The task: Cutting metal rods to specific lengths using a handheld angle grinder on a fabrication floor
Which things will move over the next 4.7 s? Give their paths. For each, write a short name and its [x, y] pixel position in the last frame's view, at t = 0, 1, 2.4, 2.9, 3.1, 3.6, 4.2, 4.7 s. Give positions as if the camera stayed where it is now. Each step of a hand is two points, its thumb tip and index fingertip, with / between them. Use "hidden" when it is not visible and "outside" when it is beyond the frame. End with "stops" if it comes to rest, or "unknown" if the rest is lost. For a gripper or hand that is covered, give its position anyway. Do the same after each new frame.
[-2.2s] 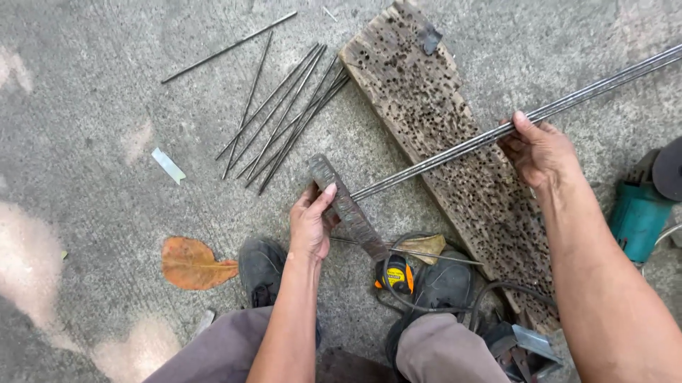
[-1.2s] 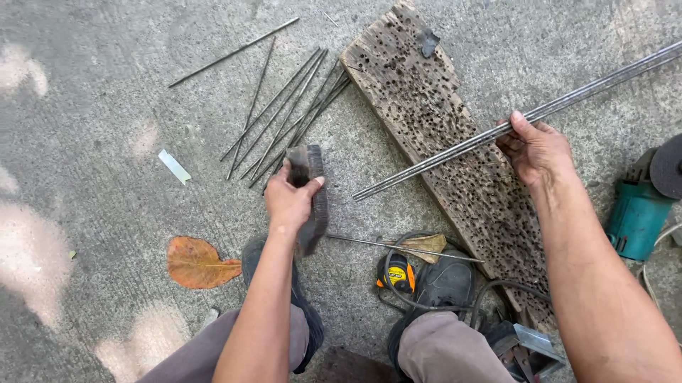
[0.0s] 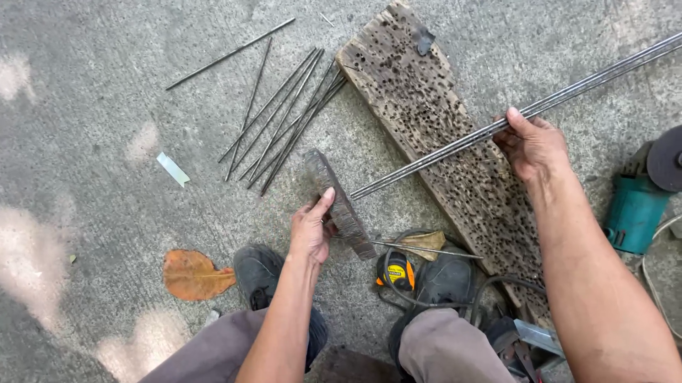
bundle of long metal rods: [517, 118] [520, 115] [509, 114] [499, 117] [498, 120] [525, 103] [595, 84] [595, 84]
teal angle grinder: [640, 202] [640, 202] [640, 202] [640, 202] [640, 202] [640, 202] [668, 197] [676, 193]
rusty angled steel block: [340, 204] [313, 173] [306, 185] stops
left hand: [330, 195]/[333, 196] [323, 193]/[295, 171] [401, 170]/[403, 147] [399, 167]/[400, 151] [398, 167]/[402, 153] [405, 169]/[403, 155] [533, 232]/[522, 220] [627, 285]/[664, 244]
right hand: [515, 111]/[516, 115] [511, 111]/[512, 115] [511, 111]/[507, 111] [505, 114]/[507, 109] [506, 113]/[509, 110] [527, 124]/[534, 117] [652, 210]/[653, 216] [678, 217]/[647, 183]

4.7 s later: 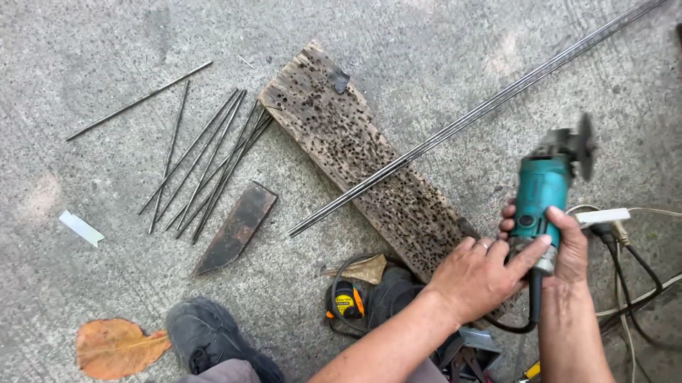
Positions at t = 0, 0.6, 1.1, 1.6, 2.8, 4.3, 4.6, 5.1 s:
bundle of long metal rods: [475, 114] [465, 122] [480, 112] [485, 111] [491, 108] [456, 127] [431, 133] [429, 131]
teal angle grinder: [542, 194] [539, 181] [518, 171] [511, 168] [501, 158] [554, 157] [522, 151] [510, 140]
left hand: [524, 274]/[542, 236] [367, 192]/[338, 192] [361, 193]/[335, 204] [360, 192]/[336, 204] [361, 190]/[336, 204] [372, 186]/[346, 190] [370, 181]/[343, 185] [366, 179]/[341, 192]
right hand: [547, 213]/[523, 187] [520, 212]/[551, 190] [511, 209]/[544, 159] [510, 208]/[539, 157] [502, 201]/[530, 151] [537, 191]/[577, 162] [507, 178]/[541, 155] [493, 167]/[531, 141]

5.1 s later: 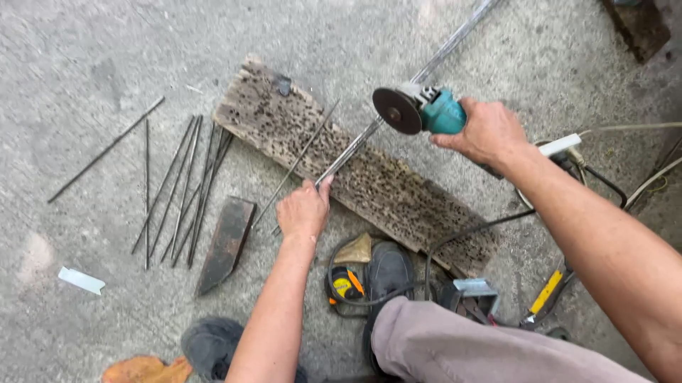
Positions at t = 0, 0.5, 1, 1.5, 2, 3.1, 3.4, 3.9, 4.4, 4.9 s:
bundle of long metal rods: [375, 124] [422, 81] stops
right hand: [436, 141]/[462, 112] [438, 144]/[459, 116] [435, 145]/[458, 116] [435, 150]/[459, 119] [437, 153]/[463, 125] [437, 152]/[464, 126] [439, 153]/[466, 126] [438, 157]/[466, 127] [436, 156]/[466, 128] [436, 150]/[462, 125]

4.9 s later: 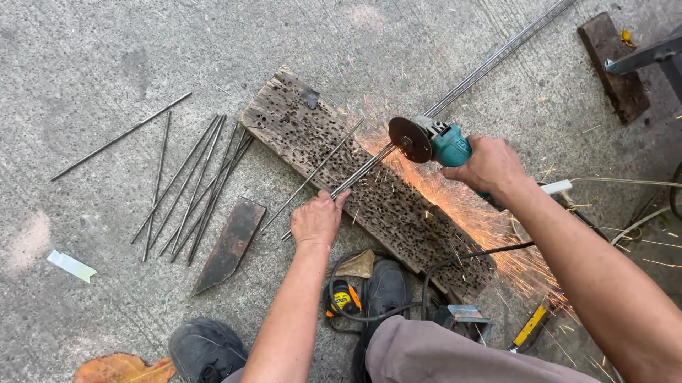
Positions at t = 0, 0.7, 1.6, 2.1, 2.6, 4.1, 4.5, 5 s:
bundle of long metal rods: [434, 112] [430, 110] [429, 109] [481, 62] [481, 62] [481, 62] [481, 62] [494, 54]
teal angle grinder: [451, 147] [450, 151] [447, 146] [448, 157] [482, 158] [484, 174] [487, 173] [473, 170]
bunch of short metal rods: hidden hidden hidden [335, 191] [197, 180] [192, 186] stops
left hand: [348, 194]/[325, 207] [345, 193]/[323, 206] [346, 193]/[323, 206] [345, 192]/[323, 207] [202, 181]/[188, 205] [316, 194]/[306, 186] [311, 186]/[305, 185] [311, 189]/[306, 186]
right hand: [442, 174]/[465, 155] [443, 180]/[467, 159] [437, 176]/[464, 156] [438, 183]/[465, 165] [473, 157]/[482, 161] [464, 176]/[482, 181] [469, 183]/[503, 176] [412, 123]/[419, 132]

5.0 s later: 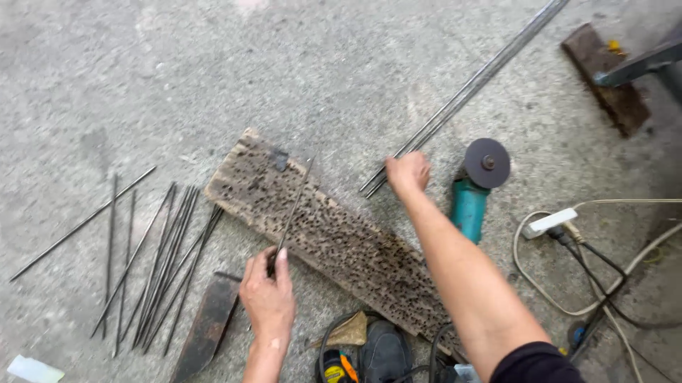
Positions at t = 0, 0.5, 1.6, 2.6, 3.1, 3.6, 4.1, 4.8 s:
bundle of long metal rods: [465, 94] [508, 69] [460, 94] [310, 211] [299, 215] [302, 215] [303, 217] [320, 195]
short metal rod: [282, 240] [286, 239] [244, 225] hidden hidden hidden hidden hidden
left hand: [282, 256]/[277, 252] [282, 257]/[279, 253] [241, 249]/[236, 246] [287, 246]/[286, 242] [276, 255]/[273, 249] [281, 257]/[267, 260] [282, 260]/[264, 264] [280, 261]/[268, 269]
right hand: [391, 161]/[399, 170] [395, 158]/[397, 167] [393, 161]/[392, 157] [269, 289]/[269, 284] [292, 239]/[283, 227] [286, 244]/[282, 243] [287, 245]/[285, 245] [288, 254]/[283, 250]

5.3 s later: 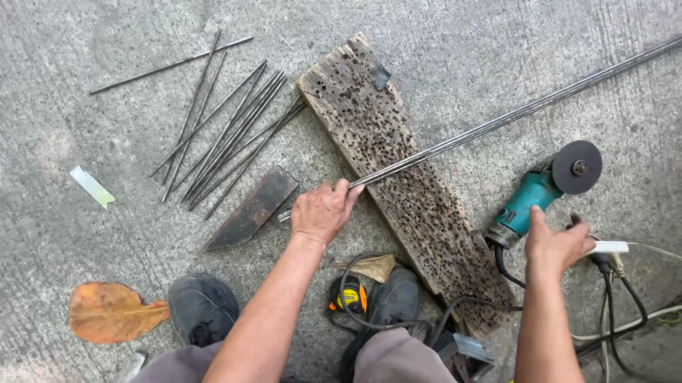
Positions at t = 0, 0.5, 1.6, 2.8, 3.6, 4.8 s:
bundle of long metal rods: [482, 130] [451, 144] [520, 119] [529, 128] [551, 119] [560, 116]
teal angle grinder: [534, 200] [553, 196] [452, 147] [526, 188] [528, 181] [578, 170]
left hand: [360, 190]/[336, 200] [365, 191]/[340, 200] [381, 213]/[349, 193] [382, 192]/[363, 187] [384, 191]/[364, 186] [386, 184]/[370, 186]
right hand: [536, 209]/[572, 219] [553, 191]/[552, 190] [426, 147]/[438, 149] [510, 215]/[541, 189] [510, 210]/[539, 187] [575, 213]/[600, 188]

